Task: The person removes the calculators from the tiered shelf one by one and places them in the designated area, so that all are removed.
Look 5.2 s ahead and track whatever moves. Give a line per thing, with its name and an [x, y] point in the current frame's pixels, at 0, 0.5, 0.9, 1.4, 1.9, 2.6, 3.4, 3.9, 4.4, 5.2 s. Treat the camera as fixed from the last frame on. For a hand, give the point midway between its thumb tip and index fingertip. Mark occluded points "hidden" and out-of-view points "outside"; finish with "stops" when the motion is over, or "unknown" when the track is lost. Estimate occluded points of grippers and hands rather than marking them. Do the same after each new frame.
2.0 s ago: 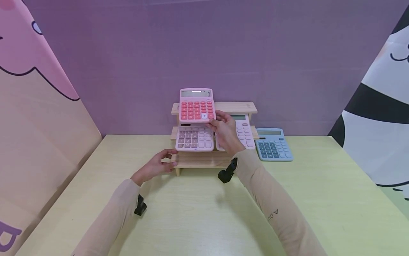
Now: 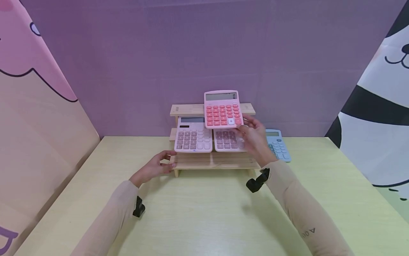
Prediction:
pink calculator with coral keys: [223, 110] [232, 110] [242, 111] [254, 112] [269, 113] [281, 120] [292, 135] [301, 141] [307, 147] [309, 150]
right hand: [246, 120] [256, 120] [264, 121] [277, 122] [291, 123] [304, 129] [314, 142] [323, 148] [329, 153] [329, 157]

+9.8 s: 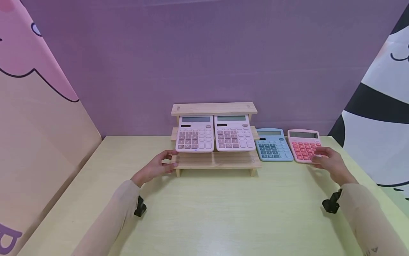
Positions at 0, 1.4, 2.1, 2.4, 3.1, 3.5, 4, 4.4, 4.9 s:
right hand: [316, 151] [275, 151] [261, 149] [258, 146] stops

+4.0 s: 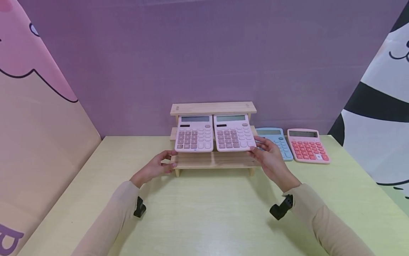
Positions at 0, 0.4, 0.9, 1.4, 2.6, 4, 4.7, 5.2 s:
pale pink calculator: [234, 133] [235, 134] [235, 134] [237, 133] [264, 138] [286, 150] [284, 160] [283, 166]
right hand: [258, 142] [259, 143] [259, 143] [262, 143] [288, 148] [312, 161] [309, 169] [307, 175]

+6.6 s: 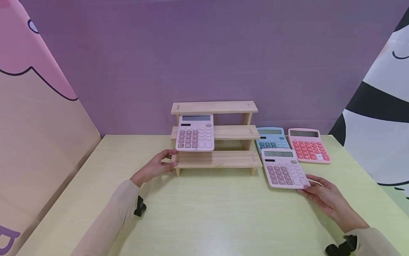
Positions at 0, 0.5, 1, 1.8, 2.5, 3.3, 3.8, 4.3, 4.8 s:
right hand: [305, 178] [307, 180] [308, 180] [308, 179] [308, 177] [293, 169] [275, 163] [258, 159] [243, 156]

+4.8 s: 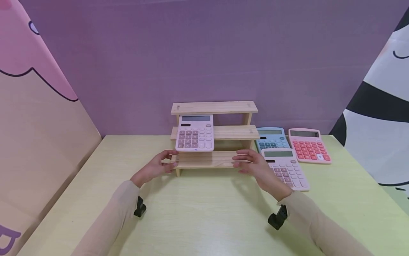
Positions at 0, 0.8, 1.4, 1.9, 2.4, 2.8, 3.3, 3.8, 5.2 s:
pale pink calculator: [195, 133] [195, 133] [195, 133] [195, 133] [195, 133] [195, 134] [196, 134] [197, 134] [222, 137]
right hand: [243, 156] [226, 147] [220, 143] [220, 142] [220, 142] [220, 143] [221, 145] [223, 145] [247, 149]

